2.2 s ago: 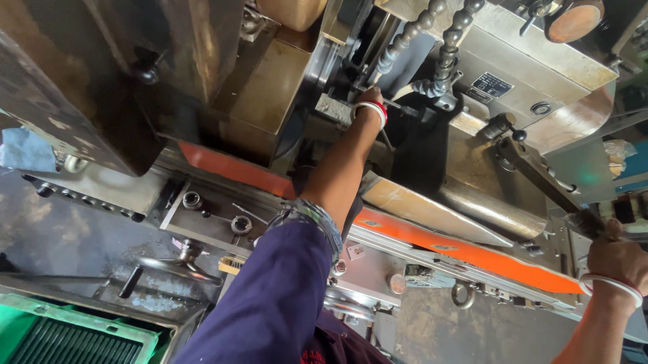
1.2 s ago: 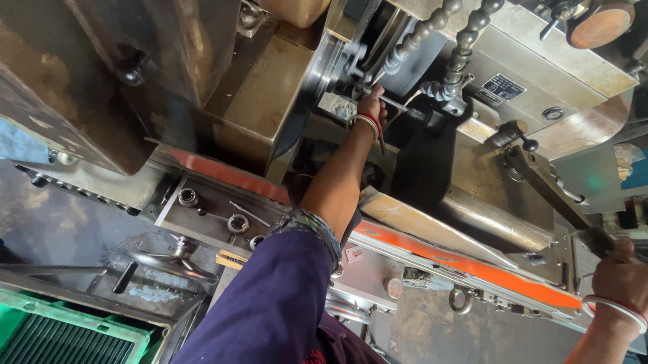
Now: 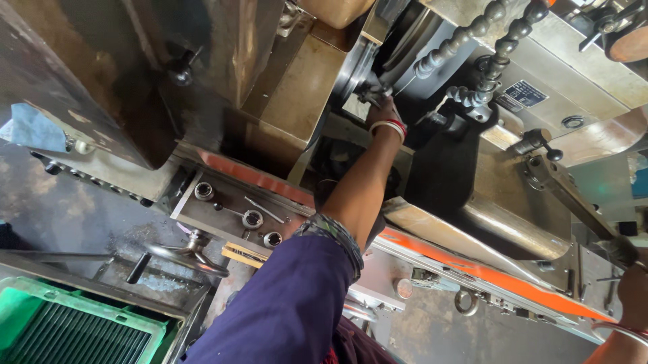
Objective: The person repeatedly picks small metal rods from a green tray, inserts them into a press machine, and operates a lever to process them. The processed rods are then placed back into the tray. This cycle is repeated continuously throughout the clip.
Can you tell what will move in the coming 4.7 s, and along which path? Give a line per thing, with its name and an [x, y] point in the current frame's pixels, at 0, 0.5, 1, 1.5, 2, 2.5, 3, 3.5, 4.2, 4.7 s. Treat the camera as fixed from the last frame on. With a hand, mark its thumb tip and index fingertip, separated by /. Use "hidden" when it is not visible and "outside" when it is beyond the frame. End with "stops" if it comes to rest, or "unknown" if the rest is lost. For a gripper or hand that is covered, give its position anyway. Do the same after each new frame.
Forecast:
small steel rod: [390, 109] [394, 108] [394, 108] [392, 108] [393, 107] [306, 153] [201, 208] [73, 275] outside outside
small steel rod: [393, 101] [408, 105] [411, 103] [410, 103] [412, 102] [408, 101] [408, 101] hidden hidden hidden
small metal drive clamp: [369, 96] [367, 102] [365, 107] [365, 107] [365, 108] [310, 119] [211, 140] [31, 278] outside outside
left hand: [389, 83]/[387, 92] [388, 85]/[389, 85] [387, 78]/[393, 76] [385, 78]/[385, 73] [384, 75]/[386, 70] [396, 85]/[395, 75] [224, 153]/[206, 136] [23, 266]/[42, 281] outside outside
right hand: [624, 252]/[634, 263] [630, 242]/[630, 252] outside/[637, 256] [646, 246]/[637, 258] [628, 275]/[626, 293] [624, 307]/[627, 283] [197, 232]/[189, 220] [61, 287]/[78, 297] outside outside

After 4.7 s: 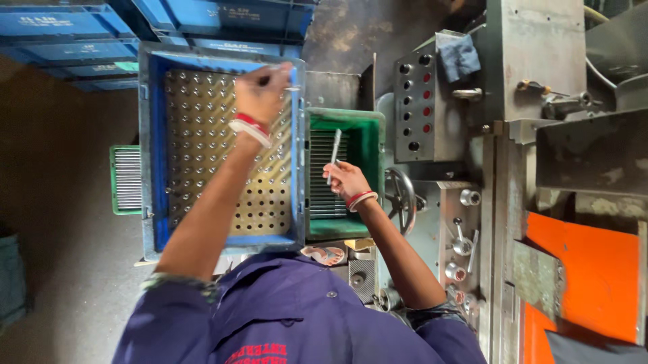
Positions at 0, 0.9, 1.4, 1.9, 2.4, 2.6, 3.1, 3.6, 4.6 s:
small steel rod: hidden hidden [342, 169] [338, 186] [369, 221] [392, 233] [382, 236] [387, 246] [334, 205]
small metal drive clamp: [264, 80] hidden hidden [312, 158] [377, 184] [383, 213] [371, 213] [380, 223] [347, 182]
left hand: [286, 67]/[290, 74] [248, 198]/[240, 198] [256, 177]/[248, 177] [316, 134]/[315, 157] [399, 180]/[398, 182] [407, 225]/[395, 218] [394, 220]/[378, 232] [409, 232]/[389, 244] [366, 168]/[366, 168]
right hand: [323, 158]/[319, 161] [338, 130]/[332, 124] [328, 168]/[329, 166] [359, 211]/[362, 221] [366, 250]/[379, 251] [391, 254]/[386, 254] [388, 261]/[393, 254] [393, 267]/[386, 282] outside

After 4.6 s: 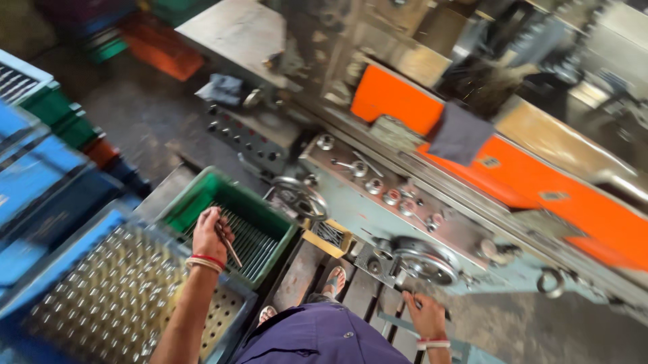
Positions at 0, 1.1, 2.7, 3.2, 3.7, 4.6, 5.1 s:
small steel rod: hidden [510, 67] [510, 67] [511, 74] [514, 73] [510, 71] [490, 87]
small steel rod: [229, 248] [487, 111] [495, 106] [497, 103] [499, 103] [495, 100] [498, 105]
small metal drive clamp: [218, 226] hidden hidden hidden hidden hidden [470, 81]
small metal drive clamp: hidden hidden [485, 54] [487, 62] [491, 60] [486, 60] [474, 72]
left hand: [216, 205]/[218, 205] [529, 61]/[525, 61] [521, 58]/[519, 68] [508, 50]/[508, 64] [512, 45]/[516, 58] [504, 40]/[502, 55] [494, 65]/[492, 71]
right hand: [405, 288]/[413, 298] outside unknown

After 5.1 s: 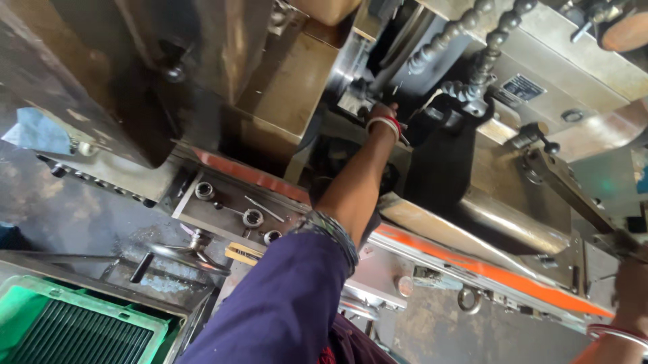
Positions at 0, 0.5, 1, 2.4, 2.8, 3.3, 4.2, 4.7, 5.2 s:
small steel rod: [390, 116] [386, 108] [395, 103] hidden [11, 318] outside outside hidden hidden
small steel rod: [401, 141] [391, 101] [406, 99] hidden hidden hidden hidden hidden hidden
small metal drive clamp: [367, 109] [377, 88] [381, 86] hidden hidden hidden hidden hidden hidden
small metal drive clamp: [369, 99] [362, 99] [368, 99] [45, 259] outside outside hidden hidden hidden
left hand: [392, 90]/[392, 96] [381, 76]/[382, 84] [381, 75]/[381, 74] [46, 244]/[58, 253] outside outside outside outside outside
right hand: [630, 248]/[628, 267] [632, 240]/[642, 250] [628, 254]/[624, 278] [142, 267]/[152, 255] [19, 304]/[34, 323] outside outside [7, 339]/[1, 337] outside

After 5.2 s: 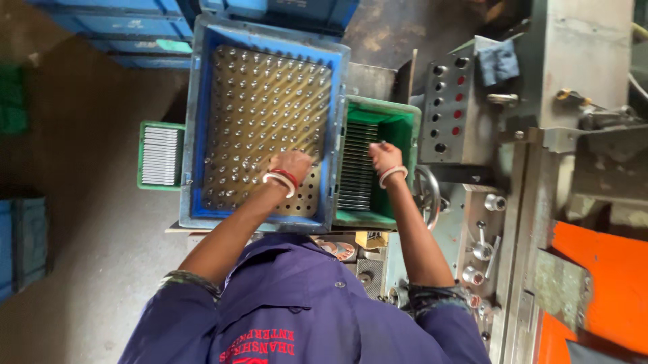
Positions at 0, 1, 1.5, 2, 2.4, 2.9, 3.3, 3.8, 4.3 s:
small steel rod: [377, 147] [402, 207] [425, 227] [425, 212] [416, 217] [440, 235] [379, 209] [379, 226] [411, 209]
small metal drive clamp: hidden [395, 187] [415, 198] [414, 191] [409, 193] [442, 218] [397, 186] [397, 204] [432, 192]
left hand: [306, 160]/[301, 165] [411, 170]/[411, 185] [442, 205]/[421, 205] [434, 203]/[416, 211] [429, 205]/[408, 212] [472, 231]/[447, 237] [419, 174]/[416, 182] [416, 197]/[417, 198] [458, 183]/[456, 183]
right hand: [367, 133]/[364, 135] [404, 227]/[410, 234] [427, 247]/[428, 243] [424, 241]/[428, 234] [417, 241]/[422, 237] [439, 259]/[424, 278] [427, 348]/[410, 360] [402, 352]/[387, 361] outside

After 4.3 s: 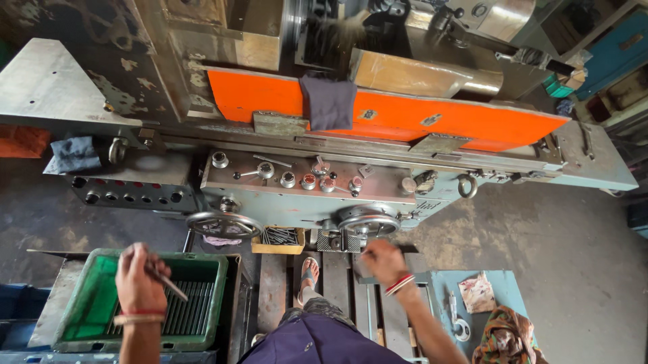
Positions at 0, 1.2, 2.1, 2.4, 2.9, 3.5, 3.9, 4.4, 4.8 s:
small steel rod: hidden [342, 17] [353, 24] [356, 24] [351, 22] [350, 23] [348, 35] [339, 47] [336, 33]
small steel rod: [169, 285] [342, 73] [357, 55] [355, 52] [353, 53] [352, 53] [359, 50] [358, 59] [346, 27]
small metal drive clamp: hidden hidden [330, 21] [331, 21] [327, 19] [325, 20] [325, 22] [321, 47] [315, 35]
small metal drive clamp: [149, 267] hidden hidden hidden hidden hidden hidden [330, 40] [326, 21]
left hand: [140, 243]/[141, 243] [348, 18]/[351, 19] [343, 3]/[348, 14] outside/[346, 9] [340, 2]/[343, 13] outside/[342, 8] [325, 5]/[333, 11] [330, 27]/[334, 29] [324, 12]/[327, 15]
right hand: [362, 255]/[369, 252] [542, 35]/[552, 54] [548, 60]/[555, 84] [551, 63]/[555, 89] [551, 63]/[555, 87] [551, 64]/[555, 85] [548, 71]/[550, 93] [538, 71]/[546, 85] [539, 74]/[551, 83]

